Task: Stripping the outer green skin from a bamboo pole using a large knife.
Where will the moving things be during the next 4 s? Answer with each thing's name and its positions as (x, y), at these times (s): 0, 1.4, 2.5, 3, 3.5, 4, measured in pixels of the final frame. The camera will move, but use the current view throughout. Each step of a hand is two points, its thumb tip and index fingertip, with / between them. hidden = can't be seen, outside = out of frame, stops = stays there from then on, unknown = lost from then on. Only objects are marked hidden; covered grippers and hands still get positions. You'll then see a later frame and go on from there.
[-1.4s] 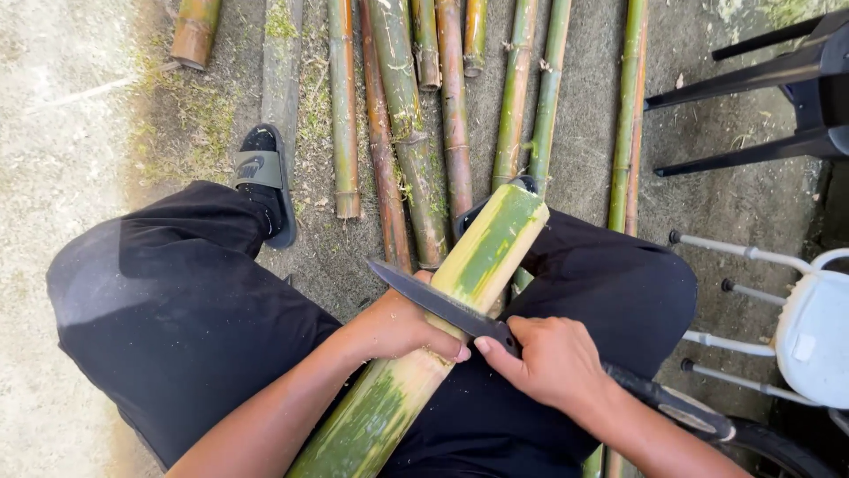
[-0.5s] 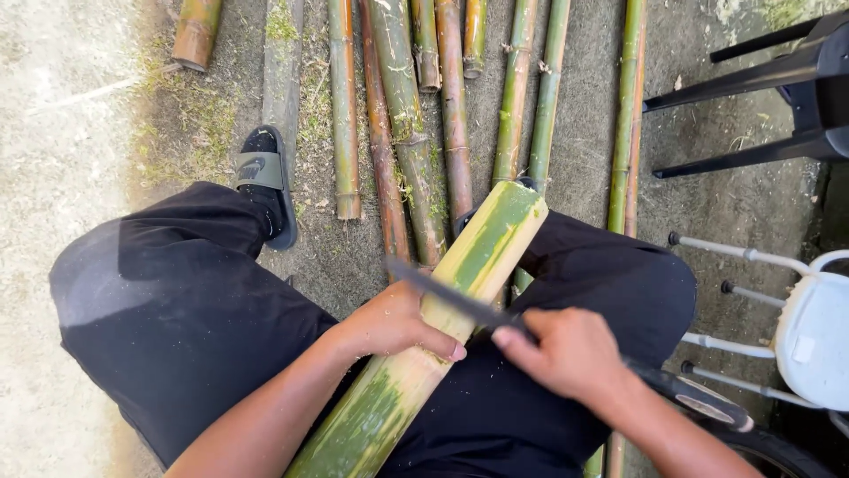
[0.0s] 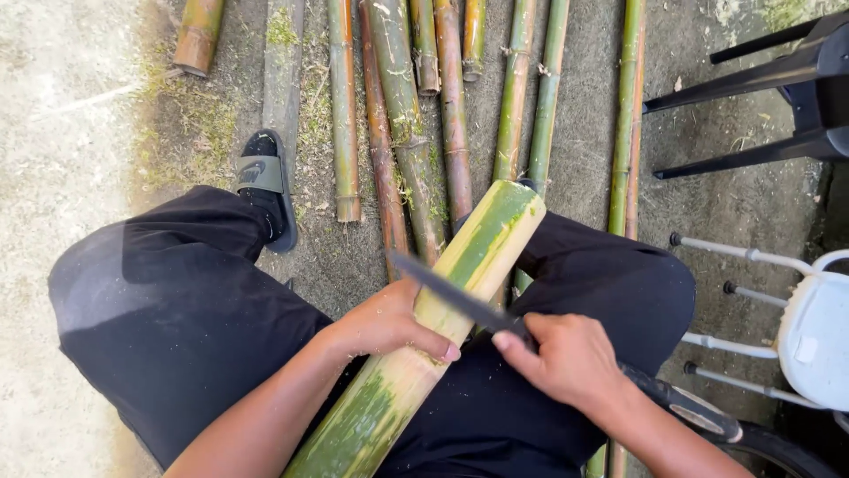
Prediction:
large knife with long black handle: (528, 336) (570, 269) (542, 299) (502, 373) (513, 360) (533, 320)
left hand: (449, 357)/(451, 283) (461, 361)/(439, 290) (416, 392)/(432, 298) (415, 400)/(440, 330) (423, 360)/(441, 282) (429, 370)/(450, 292)
right hand: (509, 319)/(551, 335) (537, 267)/(570, 297) (518, 295)/(552, 321) (473, 383)/(512, 383) (488, 346)/(526, 370) (499, 325)/(535, 350)

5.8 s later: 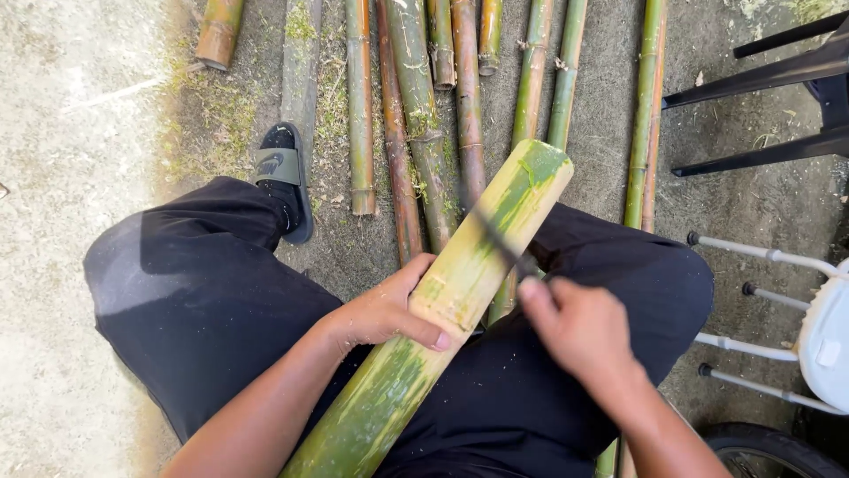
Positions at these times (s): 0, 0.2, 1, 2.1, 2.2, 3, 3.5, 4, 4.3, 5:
large knife with long black handle: (544, 285) (520, 326) (548, 304) (578, 258) (535, 317) (576, 251) (552, 316) (568, 280) (573, 284) (547, 323)
left hand: (444, 344)/(455, 275) (454, 344)/(450, 268) (444, 355)/(464, 255) (460, 359)/(478, 267) (459, 358)/(465, 257) (456, 357)/(470, 260) (461, 360)/(474, 269) (459, 366)/(475, 261) (452, 361)/(474, 260) (446, 353)/(470, 260)
right hand: (507, 311)/(546, 326) (493, 321)/(532, 333) (539, 285)/(578, 310) (541, 279)/(578, 302) (529, 295)/(570, 315) (542, 274)/(575, 294) (519, 309)/(562, 320) (559, 262)/(594, 290) (565, 267)/(597, 299) (520, 328)/(560, 330)

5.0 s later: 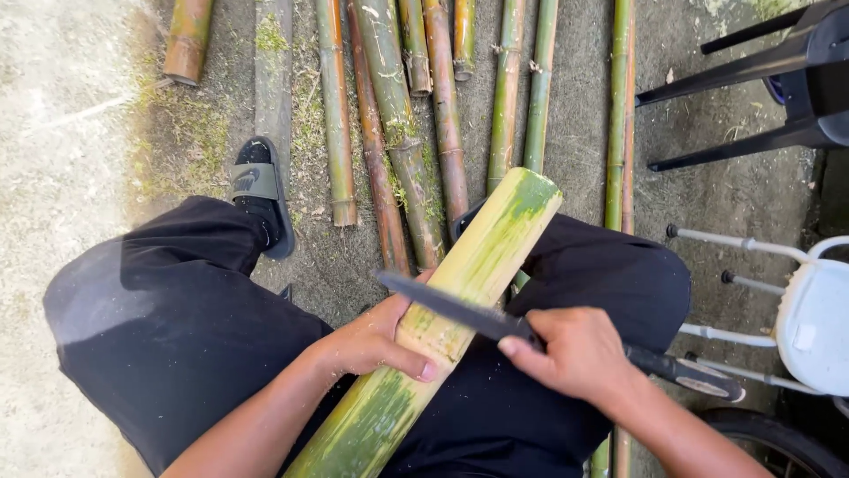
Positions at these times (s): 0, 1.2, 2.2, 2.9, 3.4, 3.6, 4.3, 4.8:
partly peeled thick bamboo pole: (427, 337) (433, 336) (441, 330) (438, 326) (439, 331) (435, 323) (411, 317) (413, 303)
large knife with long black handle: (533, 333) (567, 277) (569, 307) (609, 252) (612, 244) (658, 253) (580, 244) (505, 287)
left hand: (433, 372)/(454, 274) (432, 383)/(460, 279) (430, 380)/(455, 277) (424, 377)/(459, 279) (429, 381)/(458, 280) (447, 362)/(454, 268) (460, 275)/(455, 240) (458, 288)/(445, 219)
right hand: (507, 341)/(547, 339) (536, 306)/(575, 311) (554, 292)/(590, 305) (580, 259)/(607, 282) (578, 263)/(611, 282) (656, 234)/(647, 285) (585, 232)/(558, 274) (473, 273)/(499, 292)

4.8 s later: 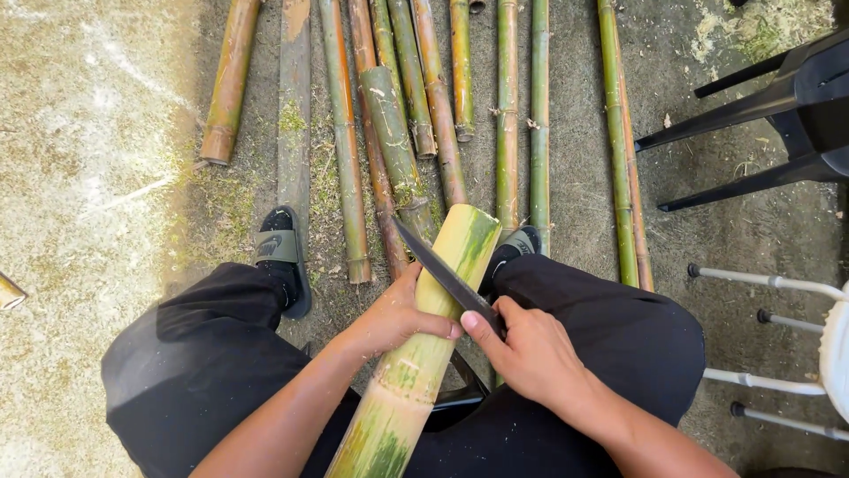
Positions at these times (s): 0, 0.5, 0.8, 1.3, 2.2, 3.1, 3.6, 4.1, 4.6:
partly peeled thick bamboo pole: (417, 348) (415, 353) (413, 360) (411, 361) (420, 355) stops
large knife with long black handle: (503, 328) (508, 323) (524, 317) (515, 327) (540, 333) (571, 298) (567, 302) (562, 308) (565, 308)
left hand: (457, 331)/(445, 265) (458, 339)/(448, 271) (456, 337)/(446, 270) (455, 337)/(451, 278) (454, 343)/(455, 279) (454, 345)/(458, 284) (452, 347)/(459, 287) (447, 349)/(458, 290) (446, 352)/(459, 288)
right hand: (468, 316)/(499, 333) (473, 307)/(506, 335) (481, 319)/(524, 325) (470, 309)/(519, 321) (475, 334)/(518, 334) (505, 296)/(548, 315) (504, 313)/(547, 326) (497, 322)/(540, 333) (502, 321)/(543, 330)

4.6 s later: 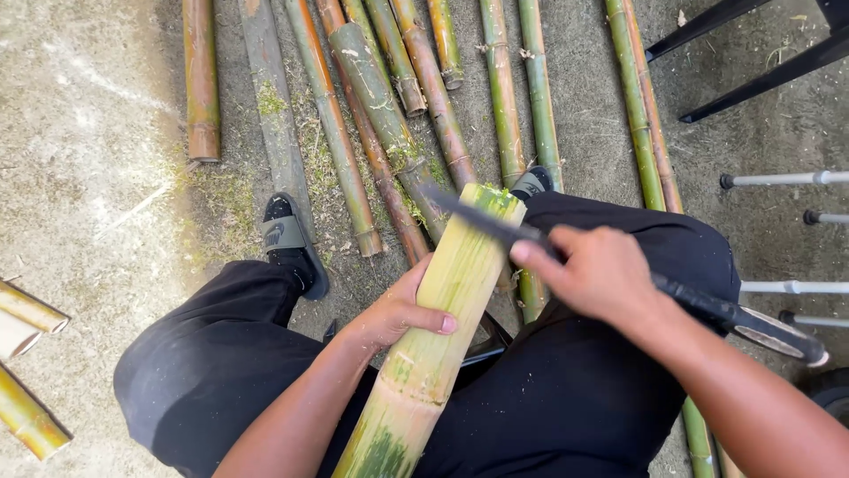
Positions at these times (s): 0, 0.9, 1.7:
large knife with long black handle: (573, 259) (568, 300) (576, 286)
right hand: (506, 283)/(554, 285) (517, 289)/(565, 288) (523, 298)/(567, 295)

